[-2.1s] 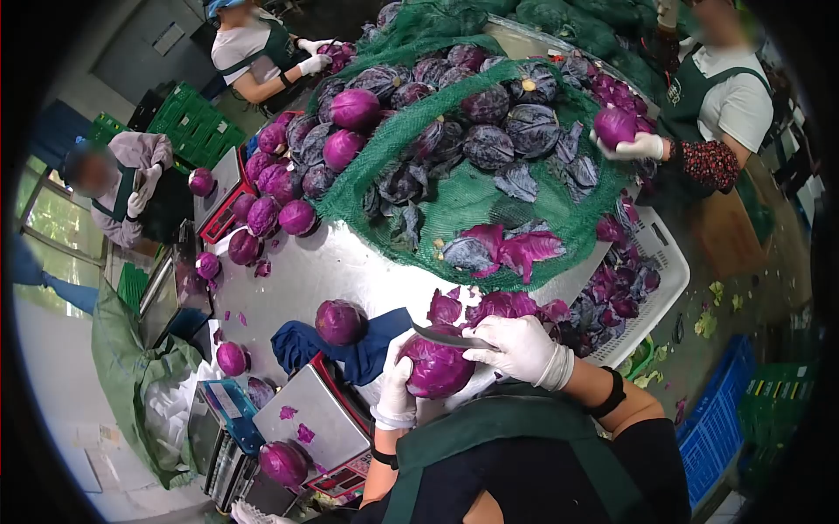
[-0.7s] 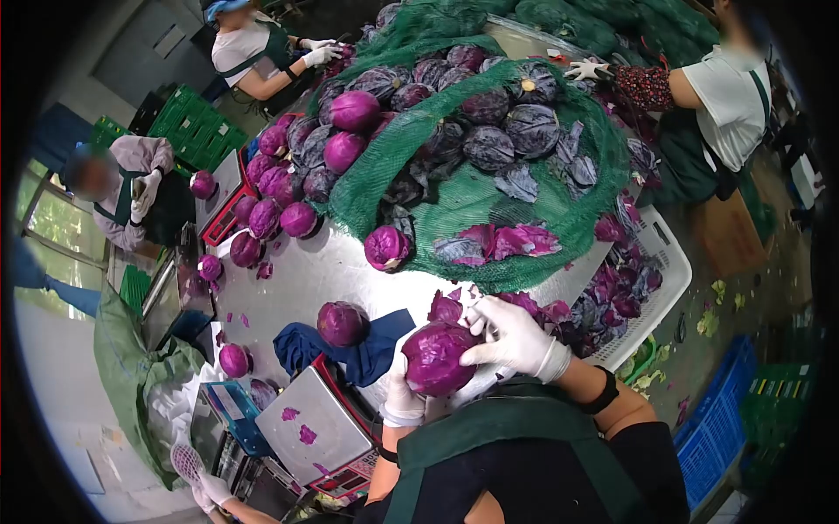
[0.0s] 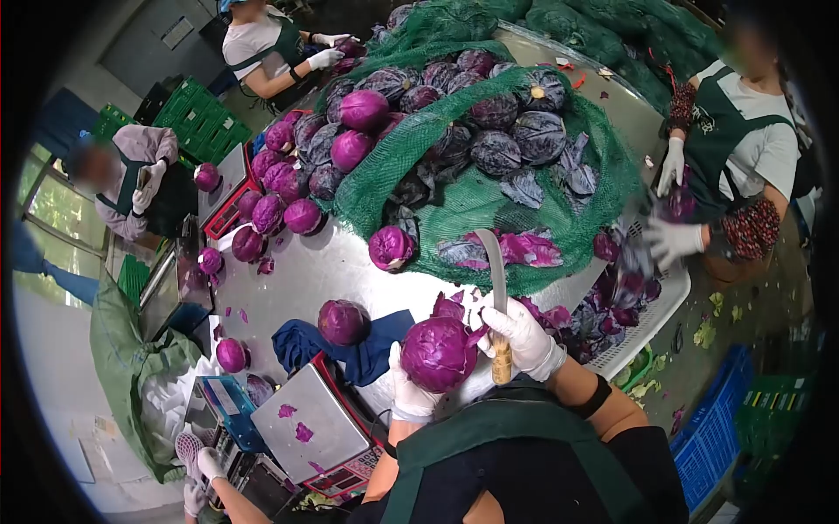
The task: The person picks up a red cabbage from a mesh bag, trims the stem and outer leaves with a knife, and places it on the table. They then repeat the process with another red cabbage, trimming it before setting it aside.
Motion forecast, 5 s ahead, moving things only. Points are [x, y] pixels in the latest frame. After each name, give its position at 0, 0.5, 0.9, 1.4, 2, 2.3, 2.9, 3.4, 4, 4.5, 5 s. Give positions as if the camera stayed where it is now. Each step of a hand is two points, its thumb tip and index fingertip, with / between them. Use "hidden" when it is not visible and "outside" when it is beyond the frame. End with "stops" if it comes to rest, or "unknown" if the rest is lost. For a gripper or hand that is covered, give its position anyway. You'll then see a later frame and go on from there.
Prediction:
curved knife with wooden handle: [499, 301] [545, 277] [601, 276] [472, 329] [497, 303] [500, 308] [488, 322] [463, 319] [475, 316] [532, 276] [468, 319]
trimmed red cabbage: [438, 354] [366, 363] [252, 329] [224, 310] stops
dark red cabbage: [342, 321] [342, 321] [342, 321] [340, 319] [447, 325] [454, 328] [454, 339] [448, 340] [444, 351] [441, 355] [436, 347]
left hand: [389, 343]/[432, 328] [345, 350]/[390, 325] [265, 329]/[282, 318] [351, 315]/[318, 320] [469, 351]/[436, 314] [472, 354]/[450, 319] [441, 353]/[415, 317] [467, 361]/[425, 324] [456, 370]/[421, 333] [438, 384]/[413, 330] [413, 359]/[415, 332]
right hand: [486, 309]/[478, 313] [539, 267]/[533, 274] [590, 292]/[595, 292] [486, 339]/[480, 326] [475, 319]/[478, 313] [479, 323]/[487, 321] [472, 355]/[464, 308] [464, 337]/[461, 316] [466, 313]/[460, 313] [527, 274]/[520, 273] [468, 338]/[463, 321]

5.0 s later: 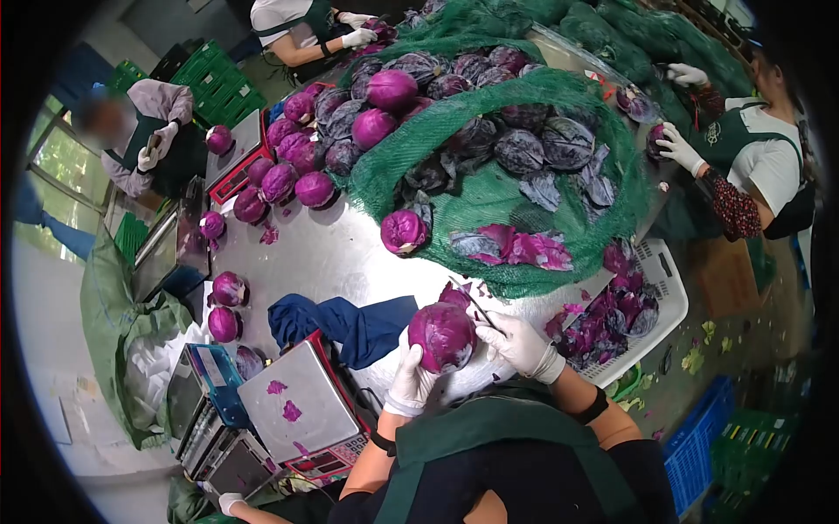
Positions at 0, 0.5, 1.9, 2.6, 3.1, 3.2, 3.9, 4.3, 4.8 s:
curved knife with wooden handle: [481, 312] [454, 329] [537, 277] [493, 304] [606, 304] [610, 309] [508, 306] [496, 339] [584, 203]
dark red cabbage: [442, 337] [425, 331] [418, 354] [412, 354] [539, 315] [573, 317] [334, 241] stops
small bright red cabbage: [404, 232] [404, 232] [404, 232] [404, 232] [404, 232] [404, 232] [396, 241] [276, 284] [221, 338]
left hand: [421, 346]/[423, 319] [455, 354]/[391, 316] [387, 349]/[427, 325] [380, 382]/[391, 316] [462, 329]/[494, 297] [472, 332]/[507, 294] [379, 236]/[381, 235] [265, 294]/[289, 270] [540, 355]/[544, 329]
right hand: [480, 331]/[475, 313] [457, 351]/[470, 346] [525, 300]/[534, 286] [480, 333]/[476, 327] [573, 346]/[564, 341] [581, 346]/[573, 342] [503, 327]/[503, 331] [491, 358]/[493, 358] [561, 191]/[576, 171]

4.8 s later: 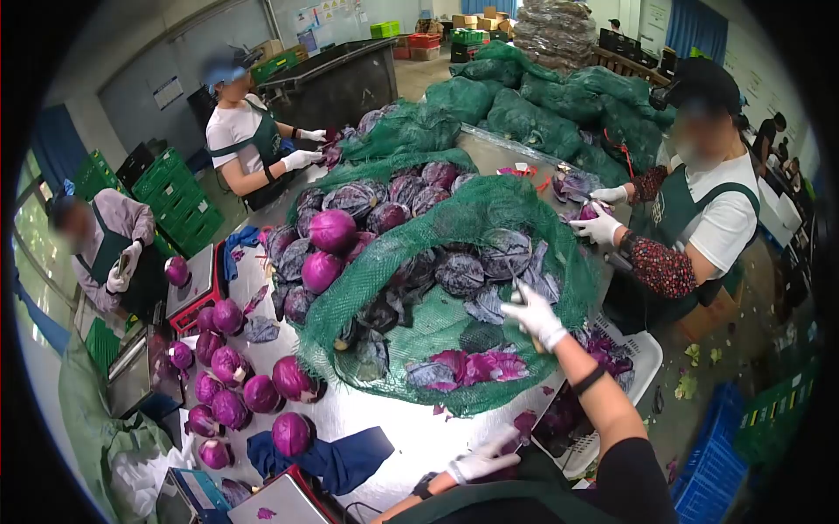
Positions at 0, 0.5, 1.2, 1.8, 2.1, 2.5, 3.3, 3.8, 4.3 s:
curved knife with wooden handle: [527, 312] [535, 266] [543, 323] [464, 444] [469, 422] [595, 393] [487, 463] [487, 454] [590, 404]
red cabbage with grey outer leaves: [505, 253] [512, 270] [496, 339] [452, 474] [452, 469] [446, 495] [463, 477] [459, 474] [451, 469]
left hand: [511, 457]/[511, 433] [470, 323]/[466, 307] [484, 348]/[458, 323] [458, 472]/[437, 443] [467, 469]/[439, 435] [462, 517]/[427, 485] [484, 498]/[440, 461] [470, 498]/[434, 456] [451, 480]/[423, 451]
right hand: [502, 308]/[514, 283] [514, 289]/[532, 267] [524, 343]/[524, 309] [462, 471]/[451, 433] [466, 442]/[471, 428] [579, 408]/[591, 390] [501, 483]/[505, 480] [492, 472]/[488, 450] [581, 411]/[575, 411]

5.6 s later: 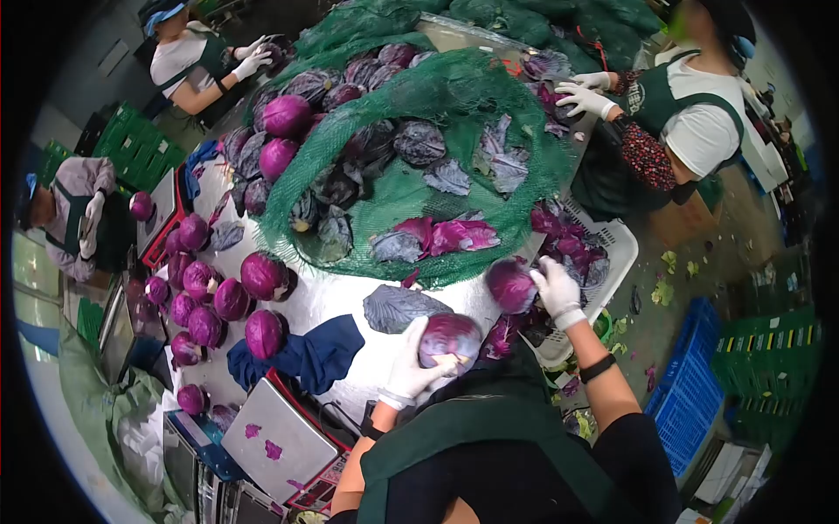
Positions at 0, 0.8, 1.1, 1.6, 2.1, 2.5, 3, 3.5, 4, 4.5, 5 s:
curved knife with wooden handle: hidden [483, 284] [494, 275] [477, 320] [442, 311] [419, 318] [481, 272] [429, 335] [428, 342] [421, 347] [432, 315]
red cabbage with grey outer leaves: [450, 343] [466, 320] [433, 339] [442, 337] [424, 329] [421, 330] [428, 330] [431, 359] [430, 357] [429, 357] [418, 358]
left hand: [455, 368]/[427, 317] [472, 326]/[452, 293] [425, 365]/[403, 325] [447, 362]/[413, 318] [435, 338]/[400, 309] [426, 330]/[396, 312] [422, 338]/[393, 314] [446, 374]/[419, 333] [439, 380]/[421, 335] [439, 378]/[417, 332] [432, 383]/[406, 335]
right hand: [531, 273]/[538, 264] [488, 287]/[488, 284] [489, 284]/[489, 285] [480, 324]/[483, 313] [449, 327]/[449, 299] [435, 336]/[435, 301] [472, 281]/[472, 281] [445, 357]/[454, 342] [451, 349]/[458, 339] [444, 351]/[450, 341] [427, 326]/[426, 308]

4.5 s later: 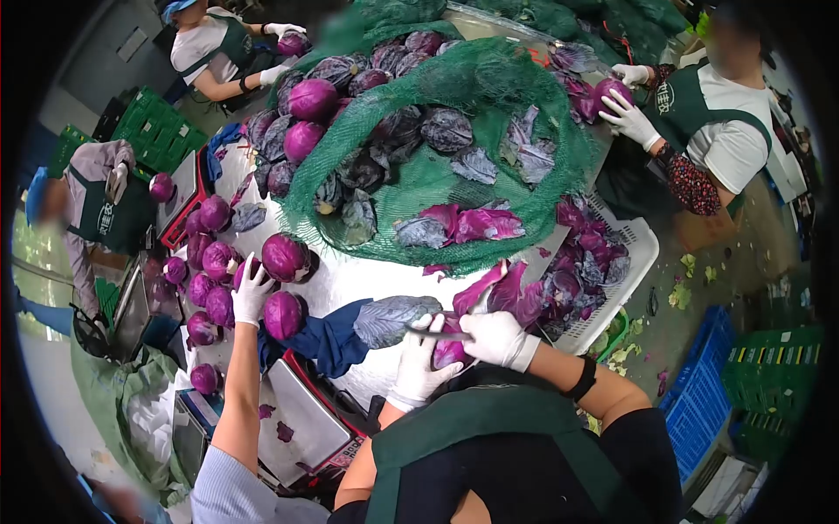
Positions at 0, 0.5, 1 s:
curved knife with wooden handle: [442, 334] [454, 303] [452, 274]
red cabbage with grey outer leaves: [450, 345] [438, 345] [429, 325]
left hand: [458, 367]/[439, 319] [450, 371]/[428, 321] [448, 354]/[429, 303]
right hand: [464, 340]/[471, 330] [449, 313]/[448, 296] [454, 296]/[449, 286]

